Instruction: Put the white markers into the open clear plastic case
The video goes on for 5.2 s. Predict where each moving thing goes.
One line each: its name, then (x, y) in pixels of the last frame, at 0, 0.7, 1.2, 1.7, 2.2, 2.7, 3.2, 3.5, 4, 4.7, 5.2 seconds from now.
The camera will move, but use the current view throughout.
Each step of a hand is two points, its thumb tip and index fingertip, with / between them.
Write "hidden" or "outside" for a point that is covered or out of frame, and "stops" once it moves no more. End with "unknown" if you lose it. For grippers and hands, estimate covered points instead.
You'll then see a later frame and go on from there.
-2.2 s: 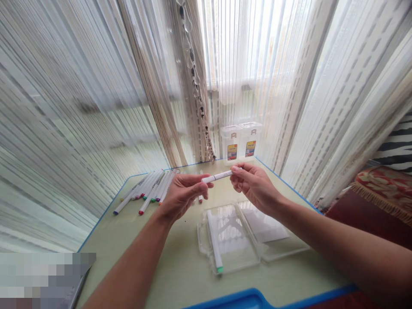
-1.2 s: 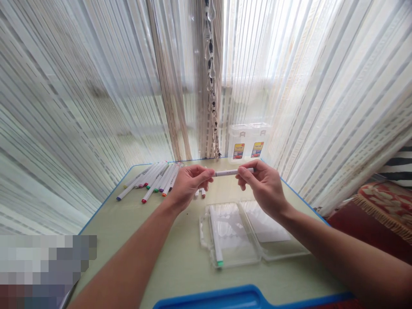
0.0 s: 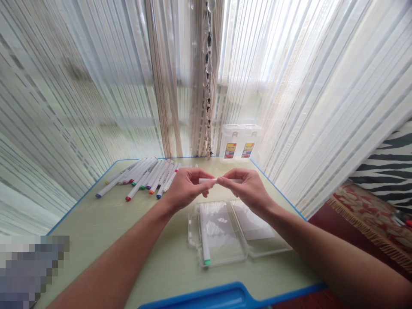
white marker with black end: (220, 180) (216, 173) (214, 166) (213, 167) (213, 168) (215, 167) (216, 164) (216, 166) (220, 179) (217, 166) (220, 166)
left hand: (221, 184)/(217, 183) (209, 171)/(205, 175) (199, 160)/(202, 164) (200, 160)/(206, 165) (201, 164)/(206, 166) (203, 165)/(206, 165) (201, 166)/(203, 161) (206, 167)/(205, 164) (223, 182)/(216, 180) (200, 163)/(207, 162) (205, 165)/(210, 163)
right hand: (217, 181)/(221, 184) (226, 171)/(224, 172) (233, 165)/(223, 163) (230, 167)/(227, 164) (230, 168)/(228, 166) (230, 166)/(228, 163) (234, 163)/(229, 159) (231, 166)/(226, 164) (221, 181)/(223, 179) (236, 162)/(227, 163) (236, 162)/(229, 164)

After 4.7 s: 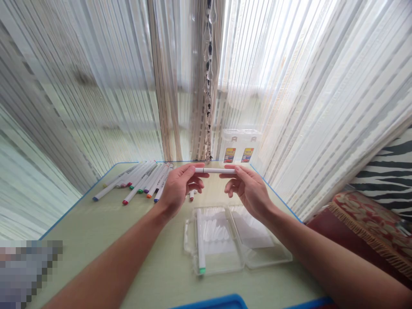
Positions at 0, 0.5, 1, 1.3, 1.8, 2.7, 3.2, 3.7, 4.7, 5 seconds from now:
white marker with black end: (216, 171) (218, 171) (217, 174) (216, 179) (216, 178) (217, 180) (218, 176) (220, 173) (218, 176) (219, 172)
left hand: (198, 167)/(205, 166) (203, 169)/(209, 167) (207, 175)/(207, 174) (213, 182)/(206, 183) (213, 180)/(205, 182) (216, 181)/(210, 181) (212, 176)/(213, 176) (205, 172)/(211, 171) (208, 174)/(204, 179) (202, 169)/(208, 171)
right hand: (234, 167)/(226, 168) (234, 167)/(227, 168) (232, 168)/(226, 171) (222, 179)/(224, 178) (225, 175)/(223, 177) (220, 183)/(225, 182) (225, 175)/(227, 177) (238, 164)/(231, 169) (233, 168)/(226, 173) (237, 165)/(229, 169)

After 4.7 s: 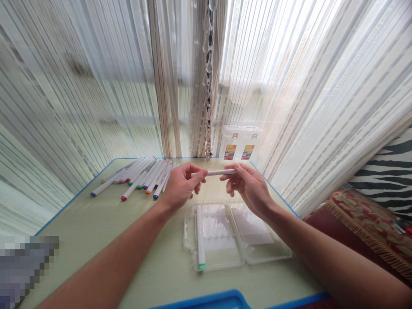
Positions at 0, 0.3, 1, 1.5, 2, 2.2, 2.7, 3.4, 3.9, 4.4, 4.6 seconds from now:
white marker with black end: (218, 173) (219, 168) (219, 171) (221, 180) (219, 172) (220, 169) (220, 167) (210, 171) (223, 181) (223, 180) (213, 174)
left hand: (208, 170)/(204, 176) (202, 165)/(208, 168) (209, 174)/(210, 174) (220, 186)/(208, 187) (210, 173)/(206, 181) (208, 172)/(207, 174) (203, 166)/(205, 164) (204, 163)/(205, 158) (228, 189)/(229, 177) (227, 185)/(228, 179) (204, 163)/(208, 166)
right hand: (234, 165)/(227, 170) (238, 162)/(229, 166) (236, 162)/(229, 168) (220, 183)/(226, 180) (235, 164)/(225, 167) (237, 161)/(227, 166) (239, 158)/(232, 165) (215, 185)/(215, 184) stops

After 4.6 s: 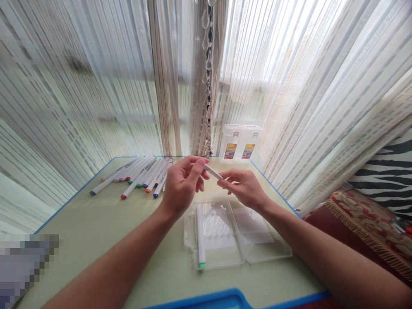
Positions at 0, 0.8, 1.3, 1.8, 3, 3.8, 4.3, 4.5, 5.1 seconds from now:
white marker with black end: (213, 173) (214, 181) (219, 187) (213, 187) (206, 228) (206, 234) stops
left hand: (205, 162)/(209, 165) (206, 171)/(203, 179) (212, 178)/(212, 186) (208, 173)/(207, 177) (208, 182)/(206, 189) (209, 194)/(211, 196) (200, 198)/(209, 198) stops
right hand: (217, 183)/(216, 180) (221, 193)/(218, 179) (222, 200)/(220, 185) (218, 206)/(212, 190) (203, 219)/(205, 199) (206, 220)/(207, 205) (205, 236)/(203, 207) stops

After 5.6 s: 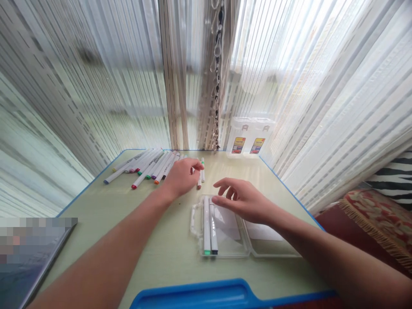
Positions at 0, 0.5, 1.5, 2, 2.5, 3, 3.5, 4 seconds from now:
white marker with green band: (203, 171) (203, 171) (214, 178) (229, 161) (235, 170) (228, 170) (230, 173) (227, 179)
left hand: (198, 172)/(205, 172) (210, 181)/(209, 184) (204, 180)/(208, 170) (217, 170)/(211, 163) (225, 171)/(222, 161) (223, 169)/(222, 162) (221, 168)/(224, 165) (219, 170)/(218, 177)
right hand: (212, 201)/(213, 190) (216, 190)/(215, 188) (218, 190)/(216, 188) (228, 168)/(225, 176) (232, 168)/(229, 179) (229, 172)/(221, 176) (231, 173)/(228, 184) (228, 179)/(226, 188)

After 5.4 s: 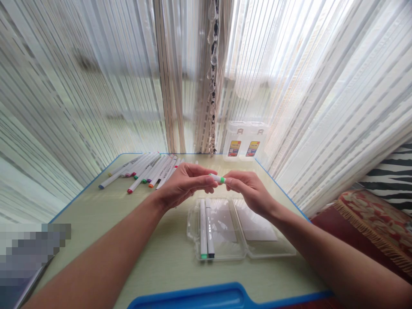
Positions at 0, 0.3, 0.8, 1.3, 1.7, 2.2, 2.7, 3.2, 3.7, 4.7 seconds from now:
left hand: (215, 181)/(216, 176) (214, 176)/(214, 178) (214, 181)/(214, 183) (216, 189)/(217, 177) (213, 177)/(214, 177) (213, 181)/(214, 173) (213, 178)/(212, 177) (216, 181)/(209, 181) (221, 185)/(214, 180) (223, 185)/(216, 182)
right hand: (225, 179)/(225, 191) (225, 180)/(224, 191) (224, 182)/(222, 193) (225, 180)/(226, 192) (225, 180)/(225, 191) (224, 177)/(222, 184) (223, 179)/(221, 182) (221, 181)/(220, 184) (220, 182)/(219, 185) (219, 184)/(217, 182)

